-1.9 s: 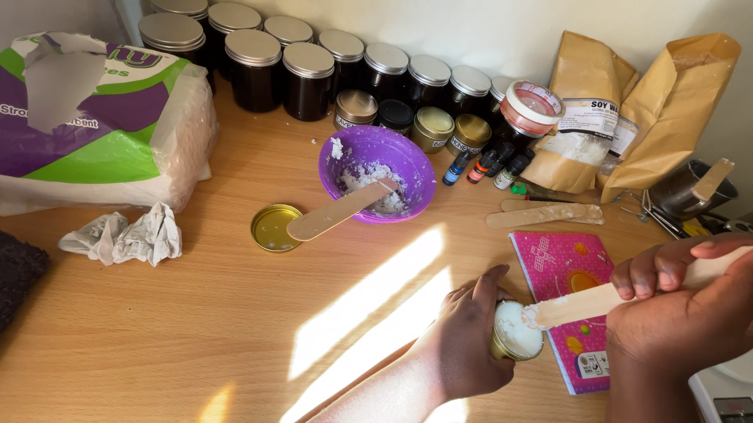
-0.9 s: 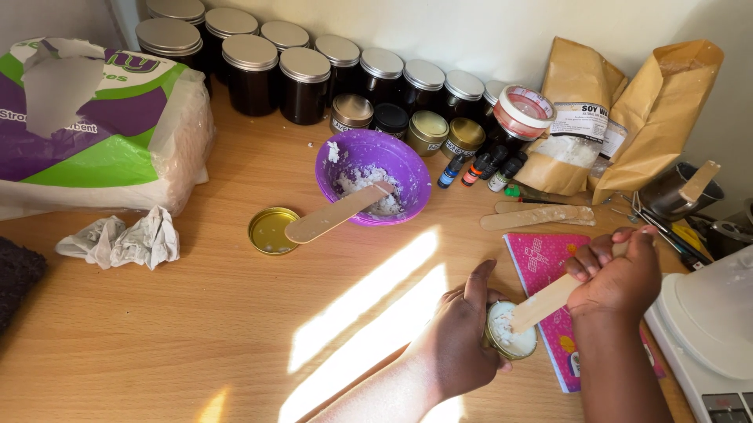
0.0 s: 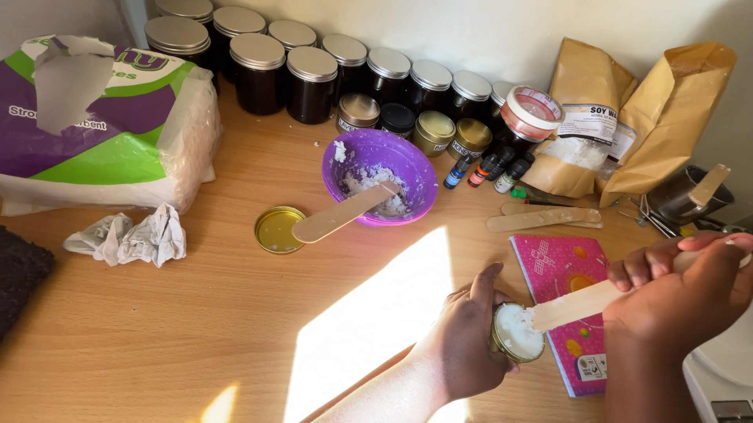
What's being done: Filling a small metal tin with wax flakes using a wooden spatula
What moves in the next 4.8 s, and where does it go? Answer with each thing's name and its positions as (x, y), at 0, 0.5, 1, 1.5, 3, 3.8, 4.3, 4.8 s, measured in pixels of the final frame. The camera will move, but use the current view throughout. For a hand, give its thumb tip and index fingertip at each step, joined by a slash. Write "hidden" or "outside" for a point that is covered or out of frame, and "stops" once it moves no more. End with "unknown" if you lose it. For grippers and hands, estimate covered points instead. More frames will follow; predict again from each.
wooden spatula: (618, 291) (590, 289) (559, 295) (615, 287) (579, 284) (619, 288) (632, 290) (633, 293)
left hand: (515, 368)/(496, 263) (518, 373)/(499, 264) (516, 373)/(499, 264) (524, 365)/(499, 258) (522, 367)/(499, 263) (526, 376)/(499, 260) (499, 347)/(506, 257) (522, 361)/(503, 263)
right hand: (718, 245)/(695, 256) (665, 239)/(647, 250) (610, 241)/(598, 254) (702, 237)/(681, 252) (652, 230)/(631, 248) (724, 245)/(696, 258) (729, 256)/(723, 266) (727, 270)/(708, 288)

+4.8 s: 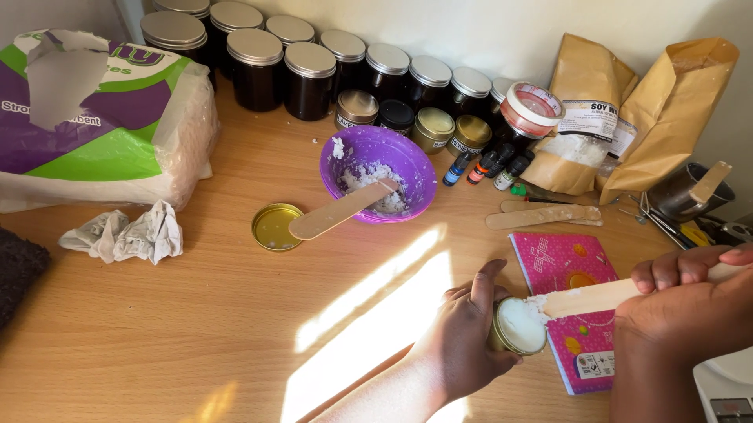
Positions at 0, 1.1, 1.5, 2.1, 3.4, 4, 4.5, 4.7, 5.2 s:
wooden spatula: (633, 291) (586, 283) (565, 291) (630, 292) (564, 289) (628, 287) (630, 293) (624, 291) (619, 287)
left hand: (521, 361)/(502, 261) (517, 362)/(507, 270) (505, 358)/(507, 264) (519, 366)/(507, 269) (524, 379)/(505, 269) (512, 355)/(506, 266) (523, 371)/(513, 279) stops
right hand: (729, 269)/(710, 287) (675, 233)/(642, 248) (620, 239)/(610, 252) (729, 249)/(720, 266) (639, 222)/(610, 244) (734, 244)/(711, 260) (750, 260)/(706, 283) outside/(698, 278) outside/(696, 265)

